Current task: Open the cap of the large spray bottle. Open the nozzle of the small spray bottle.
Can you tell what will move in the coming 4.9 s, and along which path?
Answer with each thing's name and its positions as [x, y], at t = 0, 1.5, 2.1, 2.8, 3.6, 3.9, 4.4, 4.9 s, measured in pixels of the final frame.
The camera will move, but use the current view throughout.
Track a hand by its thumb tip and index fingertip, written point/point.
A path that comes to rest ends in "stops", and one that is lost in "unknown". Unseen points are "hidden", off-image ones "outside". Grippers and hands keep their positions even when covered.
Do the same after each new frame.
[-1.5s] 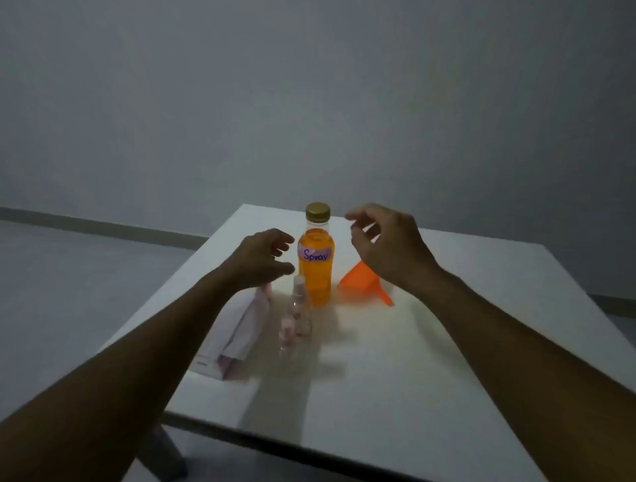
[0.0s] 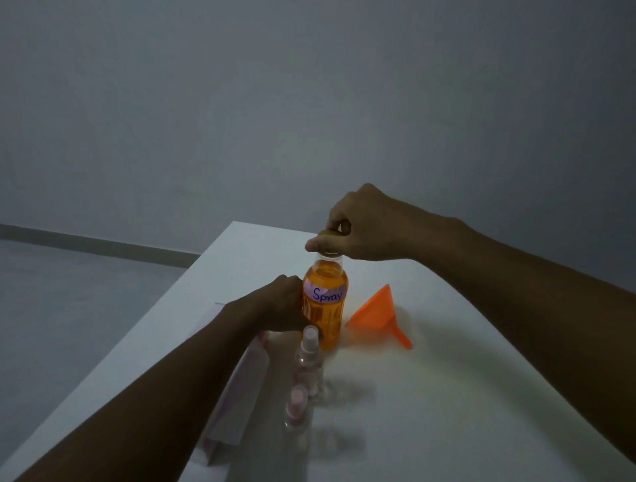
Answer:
gold bottle cap: [330, 238] [362, 357] stops
small clear bottle with red print: [309, 373] [309, 373] [344, 311] [447, 427] [454, 412] [455, 416] [464, 411] [585, 427]
pale pink spray nozzle with long tube: [310, 339] [310, 339] [367, 270] [514, 434] [515, 417] [503, 419] [579, 427] outside
left hand: [324, 327]/[323, 302] [279, 362]/[303, 333] [369, 333]/[345, 294] [485, 456]/[465, 396] [480, 434]/[455, 394] [481, 438]/[458, 396] [492, 435]/[465, 389] [633, 473]/[593, 421]
right hand: [311, 244]/[334, 240] [351, 366]/[361, 349] [440, 436]/[437, 382] [505, 430]/[489, 410] [503, 423]/[492, 397] [505, 394]/[490, 415] [570, 429]/[558, 401] outside

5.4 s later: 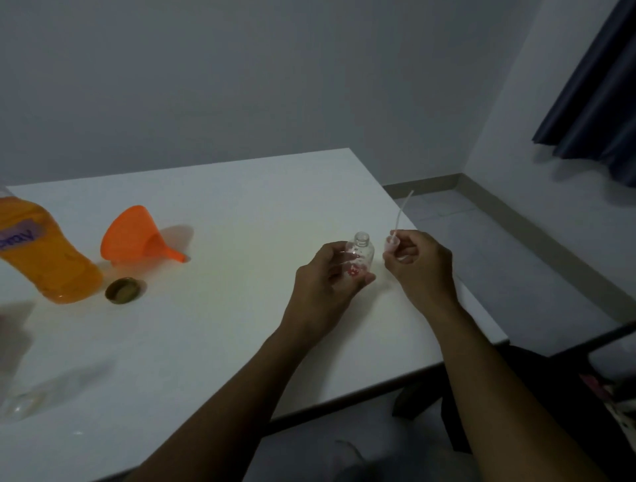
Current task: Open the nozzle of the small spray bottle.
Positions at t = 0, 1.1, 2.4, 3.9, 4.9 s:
small plain clear bottle: [18, 403] [18, 403] [178, 319] [175, 325] [200, 289]
pink spray nozzle with short tube: outside outside [212, 299] [225, 309] [273, 261]
left hand: [372, 277]/[352, 249] [21, 385]/outside [166, 323]/[182, 309] [180, 333]/[185, 305] [200, 302]/[201, 284]
right hand: [394, 241]/[392, 237] [222, 353]/[219, 304] [201, 319]/[199, 281] [212, 329]/[207, 279] [273, 258]/[276, 251]

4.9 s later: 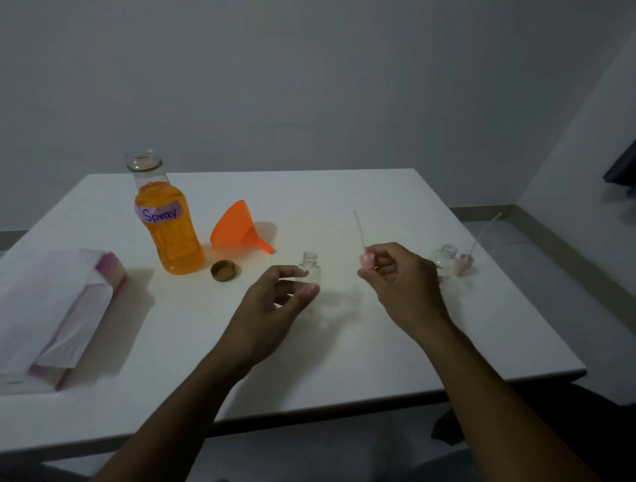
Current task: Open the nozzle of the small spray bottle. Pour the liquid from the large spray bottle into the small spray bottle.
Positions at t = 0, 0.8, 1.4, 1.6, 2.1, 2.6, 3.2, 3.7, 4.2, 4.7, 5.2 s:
large bottle labeled Spray: [167, 219] [167, 219] [167, 219] [167, 219] [167, 219] [167, 219] [165, 218] [193, 246] [252, 264] [257, 264] [259, 219]
orange plastic funnel: [237, 229] [237, 229] [237, 229] [237, 229] [237, 229] [237, 229] [232, 215] [309, 178] [369, 220] [358, 233] [358, 235]
small plain clear bottle: [308, 275] [354, 292] [354, 292] [354, 295] [350, 301] stops
left hand: [314, 286]/[306, 272] [362, 304]/[349, 283] [361, 308]/[350, 281] [361, 322]/[347, 280] [264, 317]/[271, 293] [171, 260]/[136, 248] [188, 226]/[155, 214] [225, 265]/[193, 239] [275, 287]/[244, 255] [272, 289]/[243, 245] [248, 252]/[244, 201]
right hand: [366, 258]/[368, 253] [365, 265]/[373, 259] [366, 266]/[372, 264] [367, 266]/[378, 253] [385, 331]/[382, 322] [263, 307]/[260, 287] [205, 226]/[248, 191] [298, 185]/[345, 145] [369, 236]/[397, 186] [355, 259]/[382, 199] [352, 270]/[379, 202]

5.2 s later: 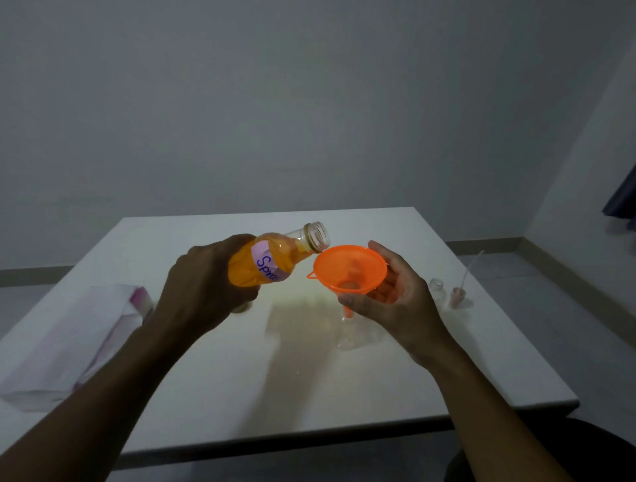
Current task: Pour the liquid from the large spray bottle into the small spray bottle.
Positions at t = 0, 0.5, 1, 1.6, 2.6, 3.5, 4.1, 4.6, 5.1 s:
large bottle labeled Spray: [266, 258] [275, 250] [275, 254] [274, 254] [275, 254] [277, 255] [273, 255] [275, 255] [297, 236]
orange plastic funnel: [350, 271] [351, 270] [349, 272] [348, 272] [348, 272] [350, 268] [347, 268] [349, 265] [407, 232]
left hand: [257, 286]/[255, 243] [255, 275]/[262, 225] [255, 278]/[262, 229] [252, 276]/[262, 227] [253, 274]/[262, 225] [262, 280]/[265, 232] [265, 281]/[259, 240] [271, 282]/[258, 241] [298, 267]/[281, 222]
right hand: [343, 301]/[369, 242] [346, 299]/[369, 242] [344, 299]/[367, 244] [343, 299]/[364, 243] [342, 299]/[365, 243] [344, 295]/[367, 240] [344, 292]/[367, 238] [345, 289]/[370, 233] [410, 251]/[434, 211]

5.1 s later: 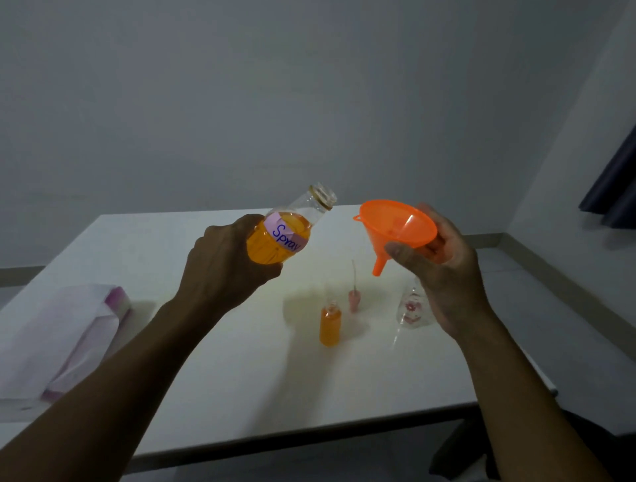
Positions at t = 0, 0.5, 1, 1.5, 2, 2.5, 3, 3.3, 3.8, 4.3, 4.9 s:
large bottle labeled Spray: [283, 233] [348, 221] [366, 223] [369, 223] [371, 221] [368, 223] stops
orange plastic funnel: [395, 228] [452, 229] [438, 244] stops
left hand: [284, 263]/[267, 218] [344, 251]/[329, 208] [351, 246]/[351, 207] [348, 240]/[355, 201] [346, 236]/[358, 195] [343, 236]/[354, 196] [339, 238]/[351, 198] [337, 236]/[349, 196] stops
right hand: [397, 247]/[421, 206] [446, 240]/[476, 213] [432, 261]/[459, 223] [431, 267]/[455, 223] stops

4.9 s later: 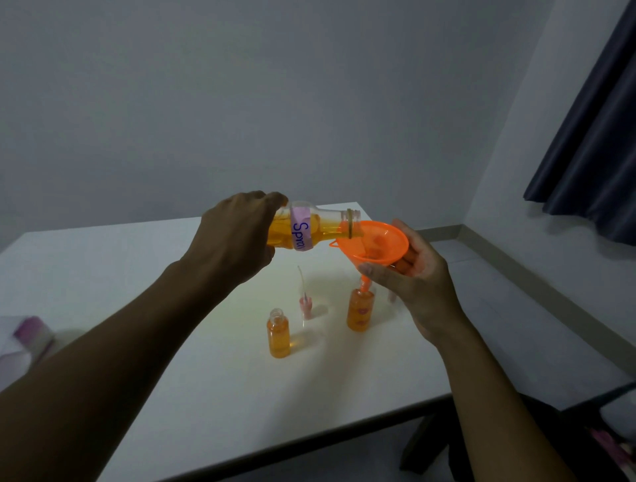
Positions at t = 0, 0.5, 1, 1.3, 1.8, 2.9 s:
large bottle labeled Spray: [300, 227] [300, 228] [288, 238] [266, 242] [247, 247] [80, 258]
orange plastic funnel: [372, 245] [371, 246] [370, 244] [376, 238] [373, 241] [179, 246]
left hand: [269, 242]/[282, 197] [274, 245]/[283, 203] [273, 265]/[270, 224] [258, 273]/[248, 232] [247, 275]/[229, 238] [107, 273]/[59, 248]
right hand: [368, 268]/[392, 222] [366, 266]/[391, 221] [362, 263]/[395, 218] [372, 256]/[404, 214] [365, 258]/[400, 214] [142, 241]/[200, 207]

